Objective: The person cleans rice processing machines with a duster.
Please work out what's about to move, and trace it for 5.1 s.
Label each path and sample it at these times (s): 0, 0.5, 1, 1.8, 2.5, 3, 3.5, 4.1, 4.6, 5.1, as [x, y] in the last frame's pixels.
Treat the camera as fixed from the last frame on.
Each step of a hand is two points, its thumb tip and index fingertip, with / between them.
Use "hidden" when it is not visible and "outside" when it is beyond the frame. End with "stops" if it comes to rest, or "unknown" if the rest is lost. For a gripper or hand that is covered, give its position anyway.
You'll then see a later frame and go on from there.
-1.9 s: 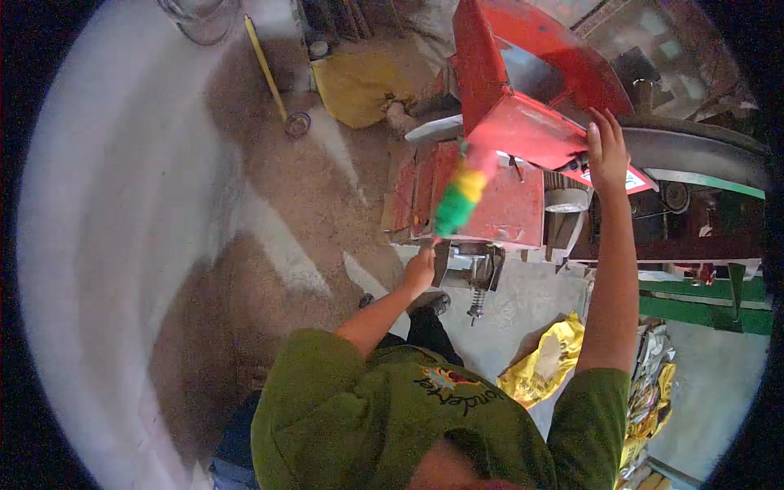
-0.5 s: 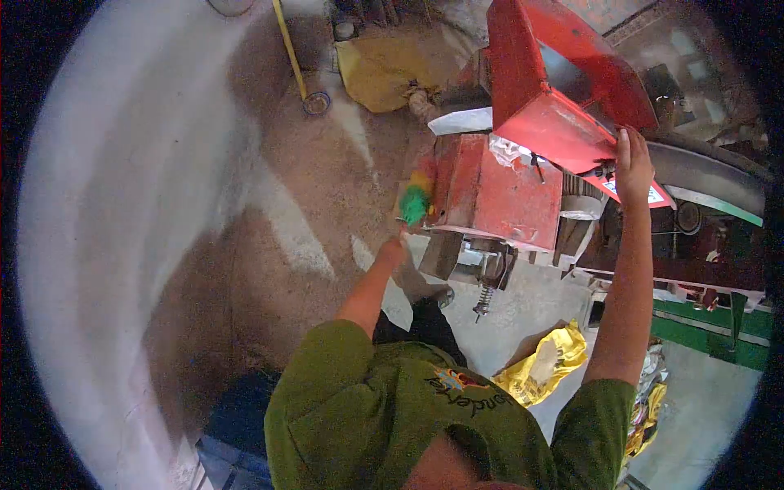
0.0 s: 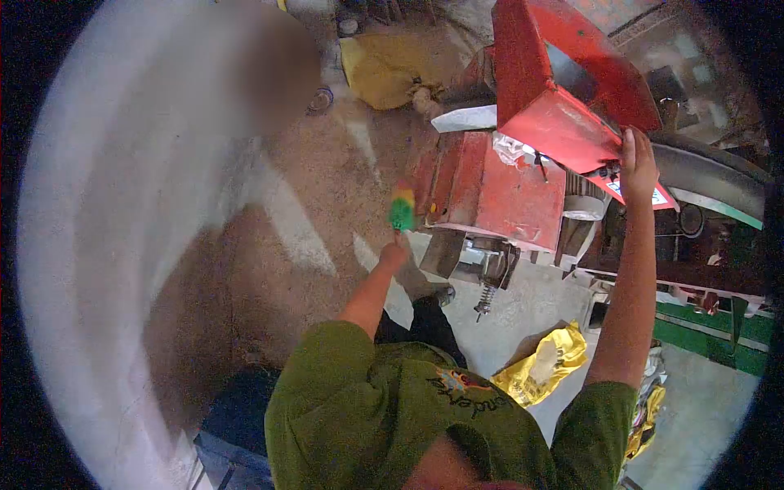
pink, yellow and green feather duster: [402, 213] [398, 236] [387, 202] [574, 264] [586, 341] [583, 350] [690, 318] [661, 302] [697, 291] [676, 289]
left hand: [400, 248]/[402, 231] [389, 265]/[387, 262] [396, 246]/[400, 253] [575, 283]/[577, 270] [652, 186]/[653, 169] [653, 185]/[659, 167] [728, 267]/[737, 260] [724, 297]/[733, 280] [722, 292]/[730, 276] unknown
right hand: [629, 133]/[630, 128] [626, 135]/[630, 127] [617, 146]/[648, 134] [541, 325]/[535, 326] [560, 375]/[552, 377] [562, 381]/[553, 381] [668, 340]/[662, 339] [648, 324]/[644, 322] [682, 322]/[678, 319] [666, 317]/[662, 314]

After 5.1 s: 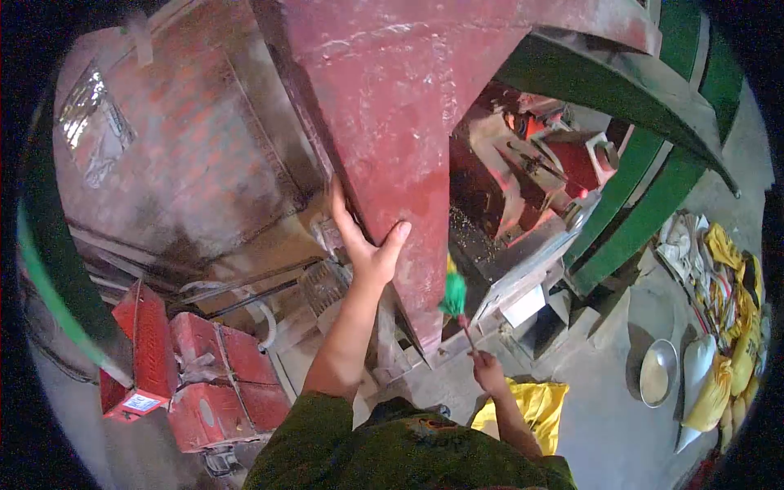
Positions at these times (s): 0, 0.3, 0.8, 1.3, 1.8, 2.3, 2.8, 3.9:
pink, yellow and green feather duster: [453, 294] [461, 244] [461, 238] [457, 280] [457, 311] [458, 334] [457, 315] [460, 389]
right hand: [474, 356]/[472, 354] [485, 339]/[471, 342] [484, 334]/[476, 338] [486, 362]/[483, 365] [483, 385]/[479, 388] [478, 396]/[476, 404] [479, 388]/[475, 390] [449, 442]/[447, 444]

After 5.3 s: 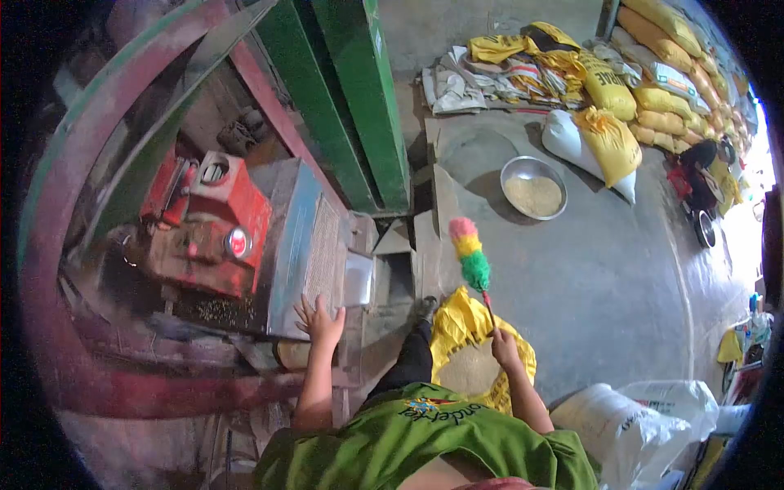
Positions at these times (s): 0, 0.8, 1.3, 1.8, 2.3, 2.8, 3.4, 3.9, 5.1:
pink, yellow and green feather duster: [474, 267] [493, 123] [450, 71] [372, 8] outside outside [389, 15] [405, 41] [383, 12]
left hand: [342, 309]/[319, 293] [376, 61]/[359, 59] [375, 10]/[350, 3] [366, 7]/[354, 3] [364, 10]/[356, 10] [362, 10]/[351, 12] [360, 12]/[345, 15] [361, 11]/[346, 12] [365, 8]/[354, 11]
right hand: [496, 328]/[489, 336] [513, 161]/[508, 169] [482, 95]/[482, 101] [382, 41]/[382, 46] [387, 30]/[387, 36] [400, 19]/[400, 25] [410, 36]/[411, 43] [424, 55]/[425, 62] [405, 35]/[405, 39]

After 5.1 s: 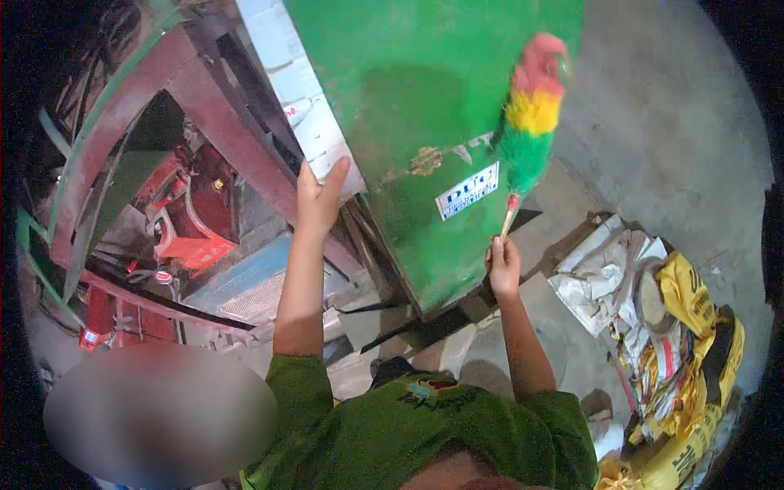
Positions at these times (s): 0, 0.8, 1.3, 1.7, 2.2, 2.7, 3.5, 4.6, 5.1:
pink, yellow and green feather duster: [527, 145] [569, 17] [585, 40] [551, 9] outside outside [517, 237] [507, 350] [549, 342]
left hand: [345, 160]/[331, 146] [342, 162]/[337, 143] [344, 161]/[337, 144] [343, 161]/[336, 145] [343, 161]/[336, 144] [343, 161]/[338, 146] [341, 157]/[326, 145] [504, 288]/[507, 294] [558, 284]/[557, 290]
right hand: [497, 240]/[490, 246] [532, 119]/[528, 131] [544, 128]/[532, 142] [543, 125]/[539, 137] [522, 81]/[520, 95] [558, 66]/[556, 81] [505, 305]/[505, 308] [513, 407]/[516, 412] [540, 405]/[541, 409]

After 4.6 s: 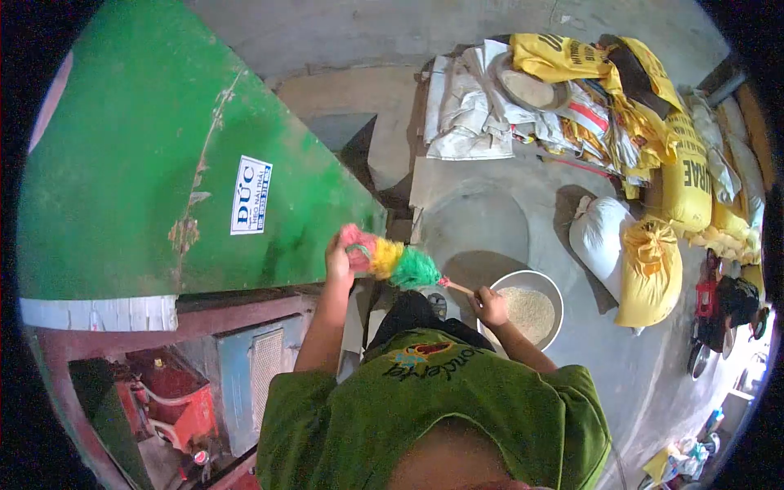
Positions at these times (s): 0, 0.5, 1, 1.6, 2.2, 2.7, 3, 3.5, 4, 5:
pink, yellow and green feather duster: [407, 266] [435, 224] [471, 115] outside [316, 29] [250, 70] [213, 84] [94, 46] [112, 54] [168, 98]
left hand: [345, 230]/[356, 230] [383, 180]/[395, 180] [380, 101]/[375, 108] [323, 181]/[309, 171] [331, 155]/[325, 153] [276, 60]/[259, 60] [257, 85]/[244, 86] [259, 93]/[245, 92] [355, 62]/[366, 61] [441, 55]/[450, 63]
right hand: [471, 296]/[479, 296] [491, 273]/[498, 274] [508, 160]/[507, 165] [451, 11]/[453, 16] [360, 18]/[363, 22] [277, 38]/[279, 38] [219, 52]/[215, 50] [140, 47]/[139, 52] [166, 53]/[167, 60] [228, 82]/[232, 91]

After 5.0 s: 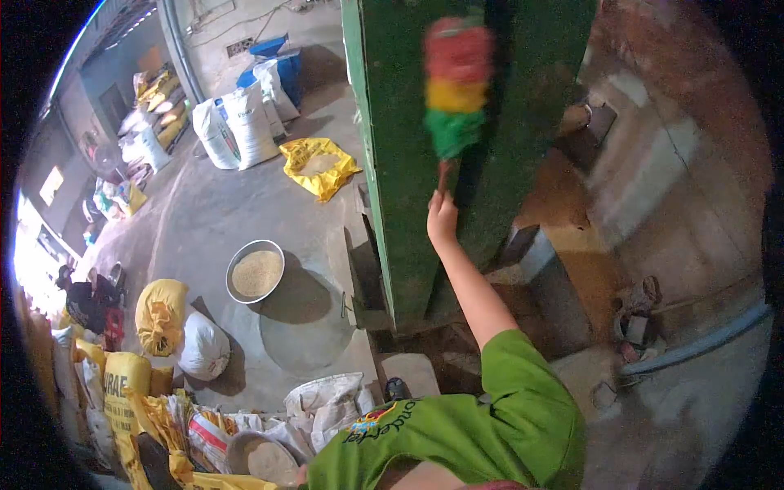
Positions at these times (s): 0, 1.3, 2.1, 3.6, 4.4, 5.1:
pink, yellow and green feather duster: [454, 122] [384, 284] [377, 304] [366, 230] [367, 234] [351, 166]
left hand: [321, 429]/[313, 425] [343, 430]/[345, 431] [357, 374]/[361, 382] [383, 272]/[372, 260] [380, 265]/[373, 257] [362, 213]/[357, 202]
right hand: [438, 193]/[436, 199] [429, 283]/[440, 283] [406, 339]/[404, 341] [399, 68]/[425, 44] [398, 70]/[423, 47] [405, 69]/[428, 47]

